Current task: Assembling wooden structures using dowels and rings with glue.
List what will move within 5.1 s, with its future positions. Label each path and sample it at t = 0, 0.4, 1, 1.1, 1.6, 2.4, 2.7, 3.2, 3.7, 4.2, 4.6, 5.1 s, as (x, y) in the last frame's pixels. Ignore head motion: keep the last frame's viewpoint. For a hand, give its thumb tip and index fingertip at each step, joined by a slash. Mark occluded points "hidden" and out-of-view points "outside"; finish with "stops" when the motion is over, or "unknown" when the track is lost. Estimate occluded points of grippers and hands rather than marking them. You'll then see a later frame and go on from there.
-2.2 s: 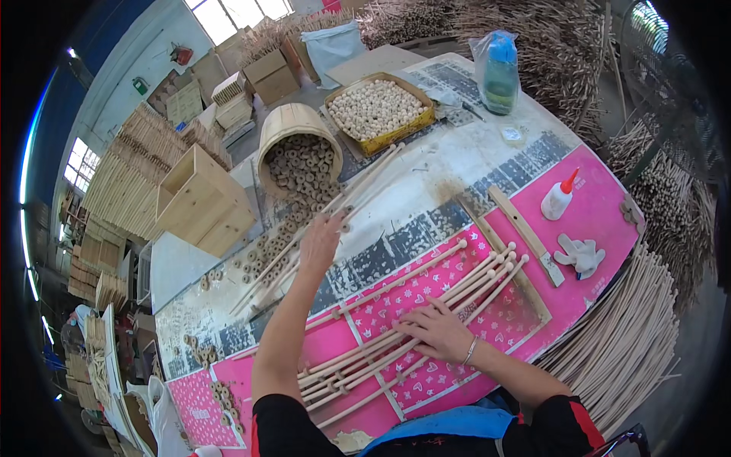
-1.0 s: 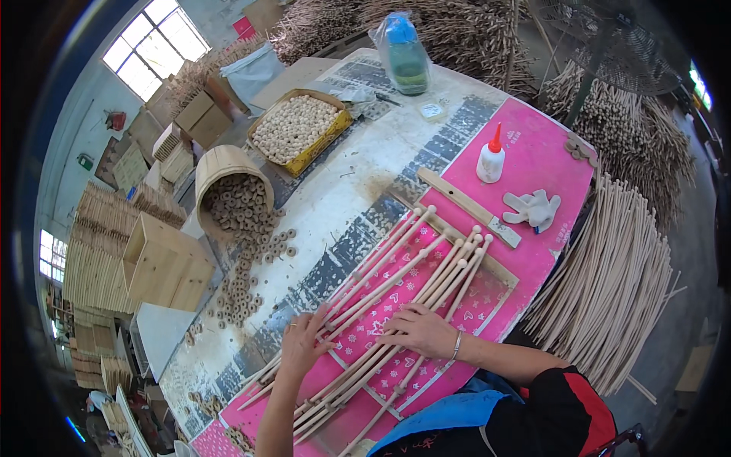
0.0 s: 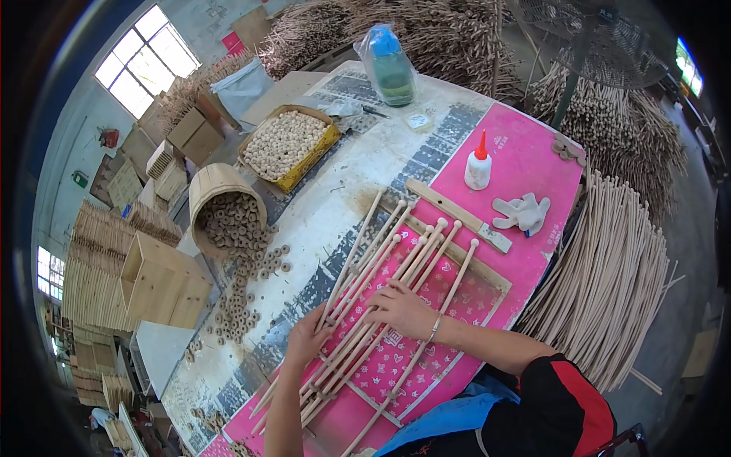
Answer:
small bunch of ball-tipped dowels: (328, 314) (325, 308) (322, 299) (322, 297) (323, 303) (328, 293) stops
large bunch of ball-tipped dowels: (371, 326) (376, 330) (374, 330) (377, 328) (383, 325) (383, 325) (383, 325) (383, 325) (384, 323) (383, 322) (377, 312) (363, 306)
left hand: (332, 330)/(325, 301) (318, 314)/(322, 295) (315, 312)/(320, 289) (318, 311)/(322, 288) (324, 308)/(324, 286) (342, 317)/(327, 289) (345, 321)/(326, 289) (340, 315)/(328, 289) (334, 313)/(329, 289) (337, 313)/(330, 288) (341, 314)/(330, 287) (346, 316)/(328, 285)
right hand: (384, 320)/(371, 321) (397, 320)/(390, 311) (402, 265)/(398, 260) (399, 228)/(394, 225) (405, 207)/(405, 206) (426, 211)/(421, 210) (429, 220)/(427, 216) (434, 219)/(432, 218) (431, 216)/(429, 215) (426, 222)/(422, 222) (438, 219)/(438, 217) (444, 238)/(436, 234)

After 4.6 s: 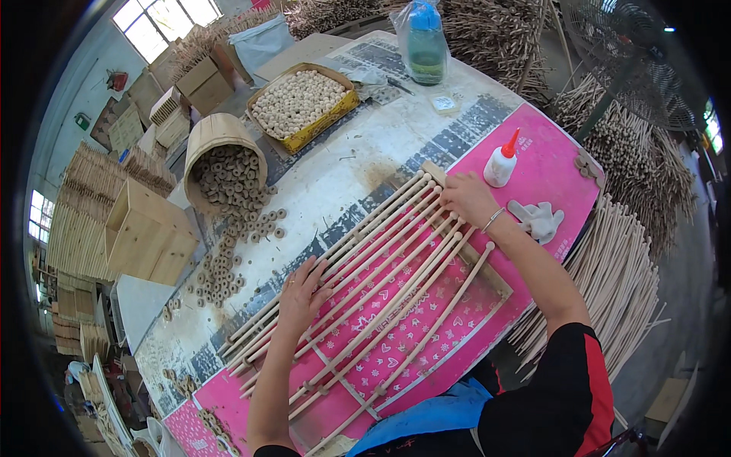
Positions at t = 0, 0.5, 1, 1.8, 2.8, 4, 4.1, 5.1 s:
white glue bottle with red nozzle: (500, 165) (500, 165) (500, 165) (500, 165) (500, 165) (446, 187) stops
large bunch of ball-tipped dowels: (369, 295) (356, 287) (348, 285) stops
ball-tipped dowel with ring: (415, 351) (415, 351) (415, 351) (410, 359) (376, 318) (373, 323) stops
ball-tipped dowel with ring: (384, 323) (384, 323) (384, 323) (384, 333) (366, 314) stops
left hand: (330, 292)/(323, 261) (336, 294)/(322, 259) (332, 293)/(319, 262) (330, 294)/(315, 264) (333, 287)/(318, 259) (346, 273)/(324, 250) stops
right hand: (447, 208)/(448, 206) (450, 229)/(444, 224) (455, 218)/(446, 214) (452, 261)/(451, 255) (445, 264)/(448, 256) (459, 202)/(456, 175) stops

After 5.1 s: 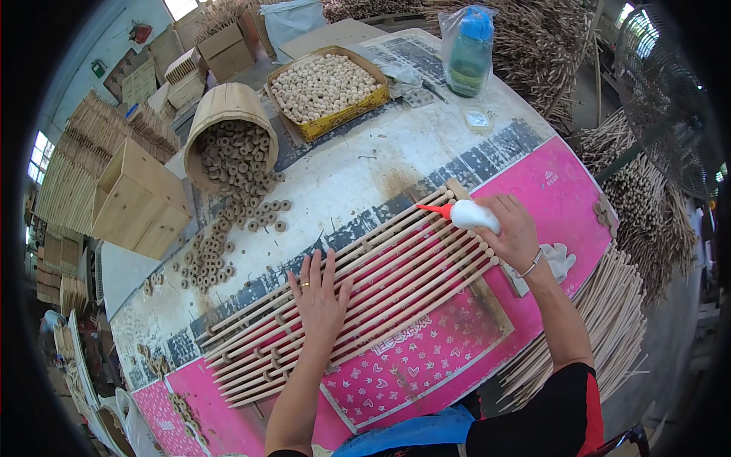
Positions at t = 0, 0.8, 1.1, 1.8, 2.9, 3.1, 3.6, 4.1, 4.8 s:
white glue bottle with red nozzle: (471, 215) (473, 221) (475, 224) (469, 214) (479, 238) (484, 243) (487, 251) (488, 261) (495, 271)
right hand: (479, 230)/(481, 204) (484, 235)/(485, 208) (484, 240)/(485, 212) (481, 231)/(483, 203) (488, 255)/(492, 228) (491, 260)/(497, 233) (493, 269)/(498, 242) (495, 277)/(501, 252) (500, 290)/(508, 263)

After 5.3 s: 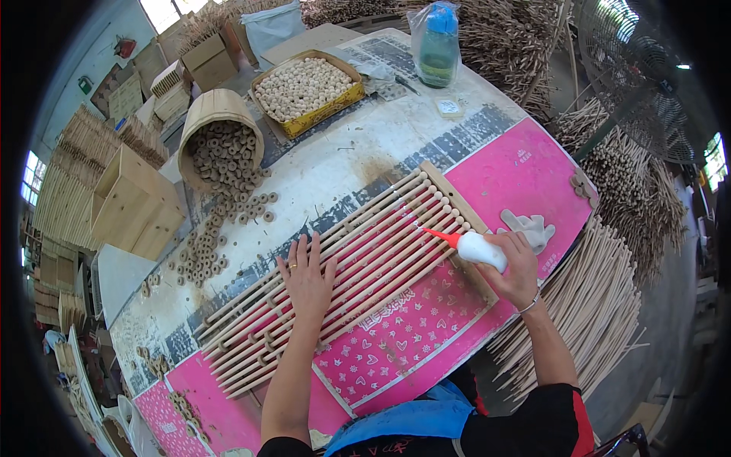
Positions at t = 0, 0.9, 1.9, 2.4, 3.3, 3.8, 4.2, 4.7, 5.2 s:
white glue bottle with red nozzle: (476, 249) (481, 264) (492, 282) (506, 222) (508, 169) (493, 181) stops
ball-tipped dowel with ring: (352, 319) (352, 319) (352, 319) (352, 319) (352, 319) (335, 334) (330, 374) (331, 411) (351, 381)
left hand: (332, 261)/(314, 235) (331, 260)/(313, 235) (330, 258)/(314, 234) (328, 258)/(310, 235) (300, 252)/(280, 224) (322, 347)/(318, 340) (327, 392)/(321, 384) (329, 421)/(325, 412) (309, 435)/(307, 429)
right hand: (482, 267)/(489, 241) (488, 281)/(493, 255) (494, 297)/(505, 273) (505, 235)/(515, 214) (502, 184)/(514, 165) (407, 309)/(399, 297) (351, 350)/(348, 347) (341, 402)/(333, 396) (353, 383)/(343, 373)

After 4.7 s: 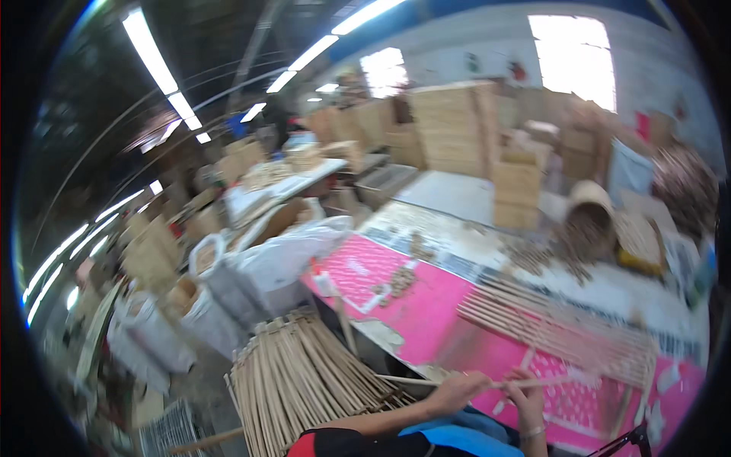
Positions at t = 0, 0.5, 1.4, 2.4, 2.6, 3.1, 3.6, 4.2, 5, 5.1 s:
ball-tipped dowel with ring: (491, 385) (526, 381) (528, 395) (534, 395) (536, 393) (544, 385) (542, 378) stops
ball-tipped dowel with ring: (551, 350) (551, 350) (551, 350) (551, 350) (551, 350) (551, 350) (547, 361) (553, 380) (531, 395) (531, 395)
left hand: (482, 387)/(486, 382) (463, 378)/(467, 374) (482, 387)/(487, 391) (518, 377)/(526, 375) (528, 378)/(536, 375) (546, 375)/(555, 369) (538, 350)/(546, 345) (497, 349)/(511, 338) (513, 386)/(533, 364) (506, 383)/(523, 369)
right hand: (507, 386)/(505, 380) (538, 379)/(536, 371) (581, 393)/(581, 385) (601, 404)/(598, 399) (605, 406)/(602, 408) (608, 411)/(611, 412) (599, 408)/(603, 405) (609, 381)/(598, 385) (540, 388)/(539, 380) (558, 390)/(557, 382)

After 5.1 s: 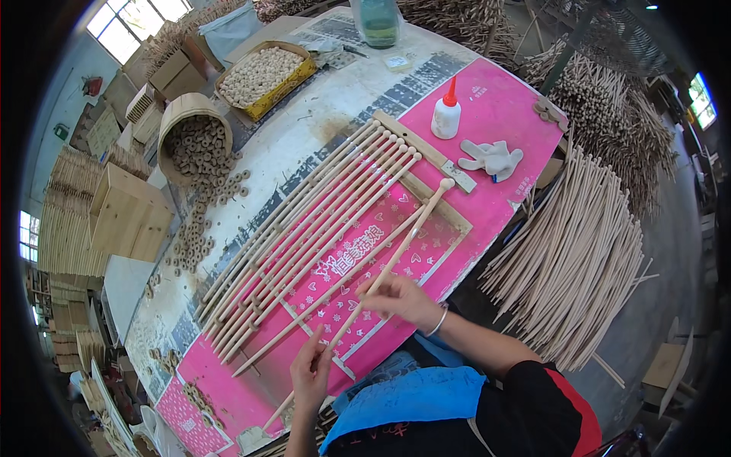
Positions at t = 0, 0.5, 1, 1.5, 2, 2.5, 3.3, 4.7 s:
ball-tipped dowel with ring: (359, 308) (353, 320) (359, 319) (363, 297) (364, 292) (353, 295) stops
ball-tipped dowel with ring: (315, 257) (315, 257) (315, 257) (315, 257) (315, 257) (310, 260) (346, 279) (343, 320)
left hand: (329, 352)/(319, 327) (316, 360)/(315, 356) (323, 351)/(322, 347) (339, 320)/(337, 313) (301, 301)/(295, 286) (290, 291)/(286, 283) (280, 374)/(268, 349) (320, 356)/(319, 340)
right hand: (365, 303)/(355, 295) (408, 256)/(401, 249) (428, 253)/(421, 247) (445, 229)/(454, 221) (452, 229)/(457, 217) (422, 244)/(421, 236) (375, 239)/(367, 250) (395, 254)/(385, 247)

